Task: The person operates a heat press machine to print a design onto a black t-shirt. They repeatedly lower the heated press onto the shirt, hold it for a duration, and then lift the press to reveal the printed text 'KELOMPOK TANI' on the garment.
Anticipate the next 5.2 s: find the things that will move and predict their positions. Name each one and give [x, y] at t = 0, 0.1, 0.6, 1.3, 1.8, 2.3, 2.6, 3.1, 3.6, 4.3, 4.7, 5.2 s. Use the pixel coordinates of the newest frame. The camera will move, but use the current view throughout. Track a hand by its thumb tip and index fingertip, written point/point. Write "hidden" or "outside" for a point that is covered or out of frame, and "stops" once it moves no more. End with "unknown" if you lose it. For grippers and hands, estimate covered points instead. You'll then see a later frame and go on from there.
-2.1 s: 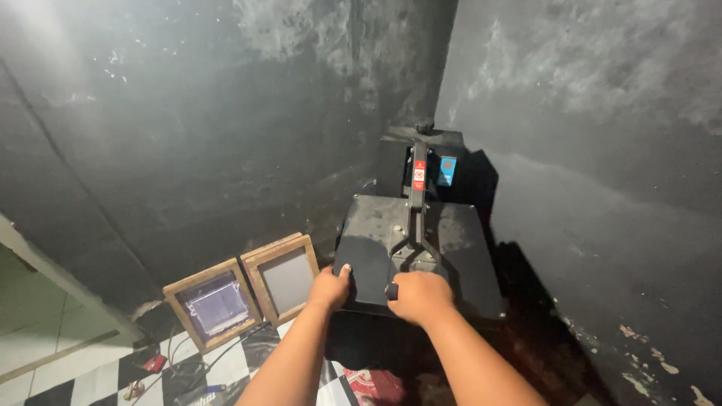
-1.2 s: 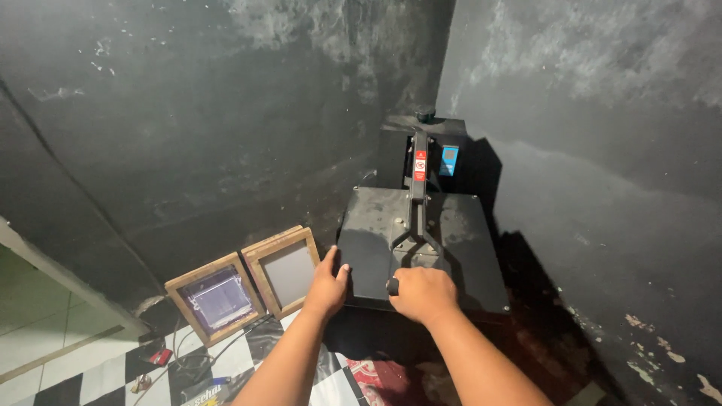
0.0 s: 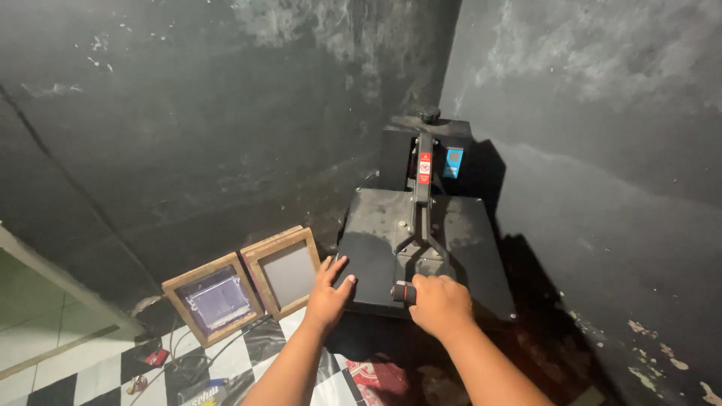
black heat press top plate with handle: [422, 249] [422, 250] [420, 249] [418, 247] [424, 249] [423, 245] [423, 246] [433, 225] [441, 188] [447, 174] stops
left hand: [351, 277]/[346, 258] [350, 278]/[347, 260] [349, 280]/[351, 263] [348, 279]/[350, 261] [344, 279]/[353, 266] [342, 279]/[352, 267] [340, 279]/[352, 268] [338, 235]/[353, 234] [348, 162]/[353, 175] [374, 286]/[367, 262] [383, 307]/[376, 281] [382, 306]/[375, 282]
right hand: [421, 305]/[423, 296] [420, 306]/[423, 296] [422, 306]/[423, 297] [491, 281]/[489, 262] [512, 303]/[506, 283] [512, 302]/[504, 282] [510, 301]/[503, 281] [534, 256]/[519, 244] [548, 188]/[527, 188] [453, 301]/[454, 280] [440, 317]/[433, 293] [440, 317]/[433, 293]

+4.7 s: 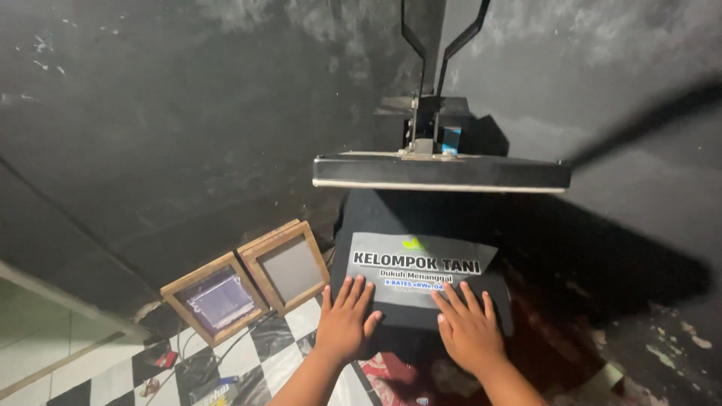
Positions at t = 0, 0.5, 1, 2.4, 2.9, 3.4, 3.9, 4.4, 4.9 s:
black heat press top plate with handle: [440, 171] [440, 171] [440, 171] [440, 171] [440, 171] [436, 170] [428, 222] [423, 242] [422, 246]
left hand: [380, 311]/[372, 283] [378, 311]/[371, 284] [373, 312]/[370, 286] [390, 340]/[390, 306] [345, 330]/[339, 302] [318, 144]/[321, 175] [321, 232]/[319, 256] [329, 286]/[326, 306] [329, 288]/[329, 306]
right hand: [441, 318]/[433, 292] [442, 318]/[433, 292] [442, 320]/[433, 295] [456, 329]/[463, 297] [504, 321]/[512, 297] [557, 145]/[561, 172] [536, 239]/[555, 257] [520, 294]/[533, 330] [521, 296]/[530, 325]

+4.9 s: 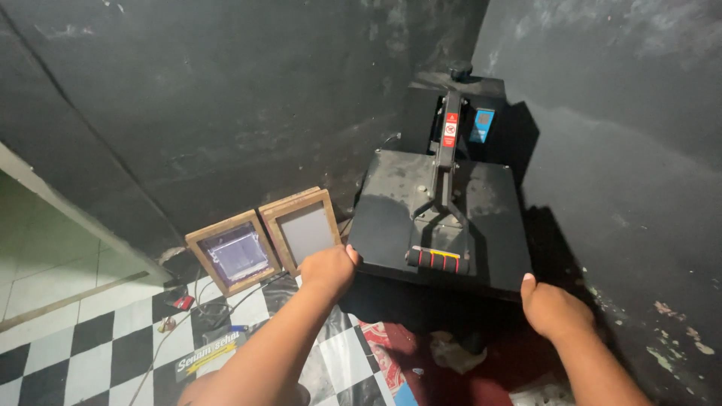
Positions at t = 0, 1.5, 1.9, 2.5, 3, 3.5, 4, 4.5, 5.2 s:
black heat press top plate with handle: [440, 218] [438, 218] [440, 210] [434, 257] [430, 285] [437, 233] [444, 210] stops
left hand: [348, 246]/[345, 264] [374, 277]/[374, 247] [397, 247]/[385, 224] [389, 308]/[379, 267] [385, 344]/[379, 298] [396, 277]/[387, 247] [401, 232]/[396, 210] [409, 234]/[396, 212] [406, 236]/[397, 219]
right hand: [531, 274]/[535, 304] [481, 304]/[487, 268] [472, 272]/[479, 248] [465, 329]/[469, 287] [457, 366]/[461, 318] [466, 301]/[470, 268] [467, 253]/[474, 226] [474, 260]/[480, 237] [475, 258]/[480, 234]

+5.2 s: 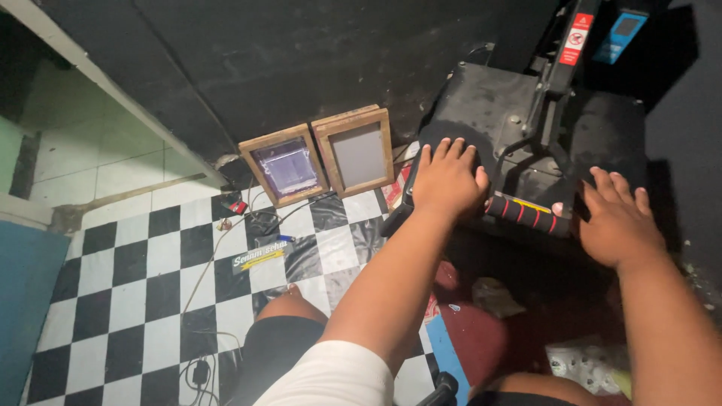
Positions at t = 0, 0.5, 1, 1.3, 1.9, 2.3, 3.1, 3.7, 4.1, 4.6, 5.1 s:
left hand: [482, 171]/[472, 149] [491, 174]/[486, 136] [491, 172]/[483, 142] [493, 173]/[493, 131] [496, 176]/[489, 145] [499, 174]/[488, 141] [500, 173]/[488, 134] [503, 172]/[490, 125] [498, 172]/[487, 134] [501, 171]/[489, 129] [497, 172]/[489, 135]
right hand: [563, 210]/[575, 181] [561, 211]/[586, 166] [560, 207]/[577, 173] [559, 207]/[590, 160] [575, 210]/[580, 167] [566, 207]/[579, 172] [563, 203]/[581, 163] [566, 202]/[585, 159] [563, 202]/[577, 168] stops

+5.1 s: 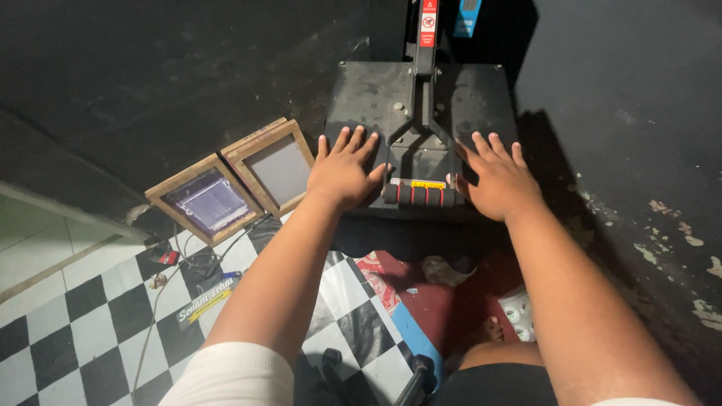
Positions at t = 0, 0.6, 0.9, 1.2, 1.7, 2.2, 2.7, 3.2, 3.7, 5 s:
left hand: [388, 166]/[375, 132] [386, 163]/[372, 120] [386, 165]/[376, 133] [378, 165]/[374, 146] [395, 213]/[401, 183] [368, 210]/[360, 177] [352, 215]/[336, 183] [350, 221]/[346, 190] [329, 180]/[317, 159] [437, 220]/[424, 201]
right hand: [452, 178]/[457, 145] [453, 177]/[461, 133] [454, 177]/[458, 140] [466, 182]/[465, 159] [437, 209]/[431, 184] [445, 221]/[455, 193] [478, 230]/[498, 194] [472, 237]/[479, 202] [381, 214]/[396, 195] [512, 201]/[511, 181]

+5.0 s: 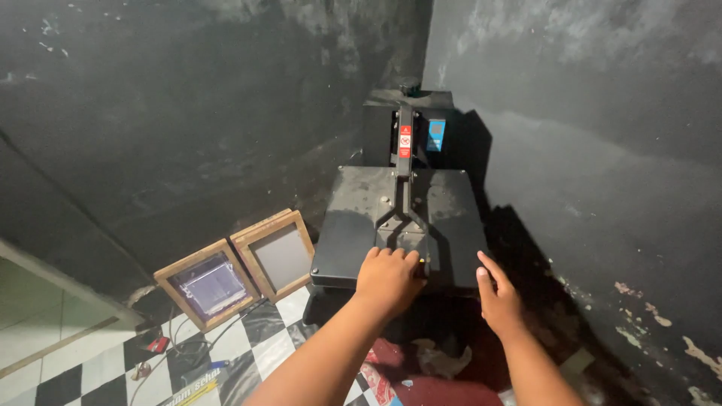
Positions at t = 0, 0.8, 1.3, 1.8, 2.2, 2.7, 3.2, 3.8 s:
black heat press top plate with handle: [402, 223] [402, 223] [402, 220] [403, 222] [402, 222] [405, 204] [410, 169] [417, 151]
left hand: [421, 284]/[409, 267] [412, 279]/[408, 266] [422, 268]/[417, 240] [317, 258]/[328, 241] [316, 257]/[328, 244] [307, 218]/[325, 213] [303, 153]/[325, 162] [308, 116]/[328, 137]
right hand: [483, 268]/[480, 252] [486, 278]/[478, 259] [489, 270]/[480, 249] [490, 268]/[481, 246] [493, 272]/[481, 253] [509, 228]/[494, 217] [519, 164]/[496, 162] [522, 128]/[499, 137]

